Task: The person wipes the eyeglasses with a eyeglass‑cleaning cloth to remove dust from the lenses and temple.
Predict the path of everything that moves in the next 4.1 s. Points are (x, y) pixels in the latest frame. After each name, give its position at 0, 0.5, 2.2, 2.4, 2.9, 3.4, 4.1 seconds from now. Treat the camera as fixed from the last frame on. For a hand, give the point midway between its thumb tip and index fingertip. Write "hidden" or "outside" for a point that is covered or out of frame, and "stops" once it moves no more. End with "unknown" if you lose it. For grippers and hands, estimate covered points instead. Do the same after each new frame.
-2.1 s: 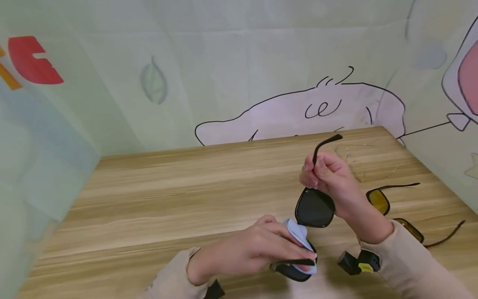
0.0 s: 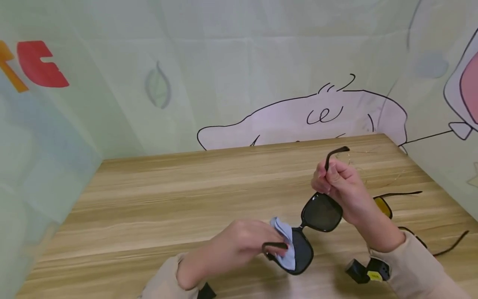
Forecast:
black sunglasses with dark lenses: (303, 226) (307, 233) (308, 225) (311, 223) (307, 220) (305, 217) (299, 213)
light blue cleaning cloth: (285, 242) (299, 262) hidden (299, 238) (286, 238) (295, 238) (263, 226)
left hand: (274, 246) (283, 272) unknown
right hand: (314, 173) (307, 173) (316, 169) (314, 168) (318, 165) (308, 168) (319, 163)

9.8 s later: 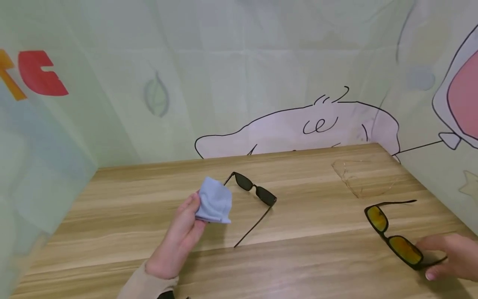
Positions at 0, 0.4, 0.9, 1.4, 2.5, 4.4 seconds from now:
sunglasses with yellow mirrored lenses: (385, 236) (381, 236) (378, 233) (374, 223) (282, 205) (269, 204)
light blue cleaning cloth: (214, 201) (216, 201) (215, 201) (217, 201) (259, 191) (284, 205)
left hand: (192, 191) (194, 191) (194, 190) (195, 189) (243, 176) (288, 216)

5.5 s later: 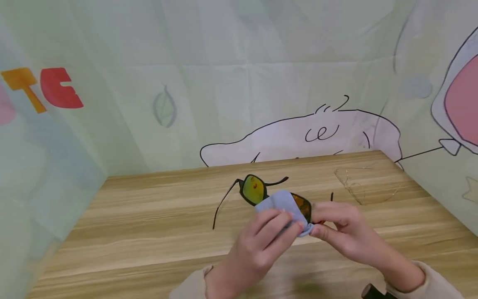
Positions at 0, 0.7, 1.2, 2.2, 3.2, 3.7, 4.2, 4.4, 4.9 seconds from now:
sunglasses with yellow mirrored lenses: (272, 199) (272, 206) (273, 204) (276, 201) (275, 204) (277, 202) (268, 208) stops
light blue cleaning cloth: (284, 209) (271, 201) (283, 204) (270, 206) (287, 211) (266, 206) (267, 205) (276, 206) (285, 211)
left hand: (288, 225) (274, 214) (289, 215) (272, 218) (294, 231) (271, 219) (271, 214) (282, 218) (290, 229)

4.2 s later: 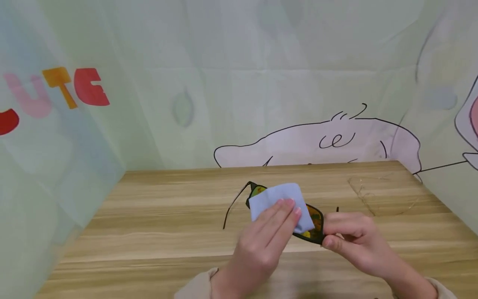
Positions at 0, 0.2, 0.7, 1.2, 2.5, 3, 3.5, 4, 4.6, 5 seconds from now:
sunglasses with yellow mirrored lenses: (282, 210) (280, 210) (283, 210) (290, 203) (286, 212) (290, 208) (288, 214) (291, 214) (290, 214) (300, 210)
light blue cleaning cloth: (281, 207) (289, 209) (298, 214) (282, 208) (302, 217) (281, 209) (299, 210) (303, 211) (298, 215) (284, 207)
left hand: (284, 216) (295, 221) (303, 232) (286, 222) (306, 237) (284, 223) (305, 219) (309, 223) (301, 229) (286, 219)
right hand: (312, 242) (309, 243) (306, 235) (317, 230) (313, 233) (320, 237) (314, 241) (317, 239) (321, 240) (330, 235)

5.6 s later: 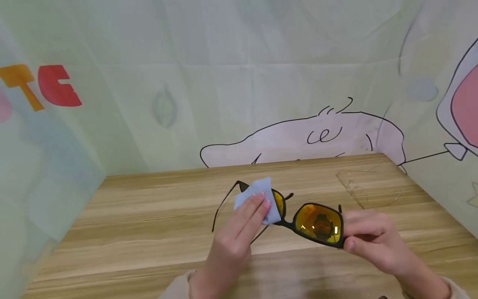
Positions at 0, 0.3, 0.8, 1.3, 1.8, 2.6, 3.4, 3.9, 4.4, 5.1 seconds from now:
sunglasses with yellow mirrored lenses: (289, 221) (288, 222) (289, 222) (291, 221) (291, 220) (293, 221) (300, 219) (297, 224) stops
light blue cleaning cloth: (258, 200) (258, 197) (273, 201) (271, 206) (260, 199) (270, 200) (263, 200) (269, 197) (273, 203) (259, 206)
left hand: (254, 210) (249, 203) (280, 213) (278, 222) (256, 209) (270, 212) (261, 212) (266, 207) (279, 218) (257, 220)
right hand: (325, 236) (324, 237) (322, 239) (322, 236) (328, 235) (327, 234) (337, 233) (336, 239) stops

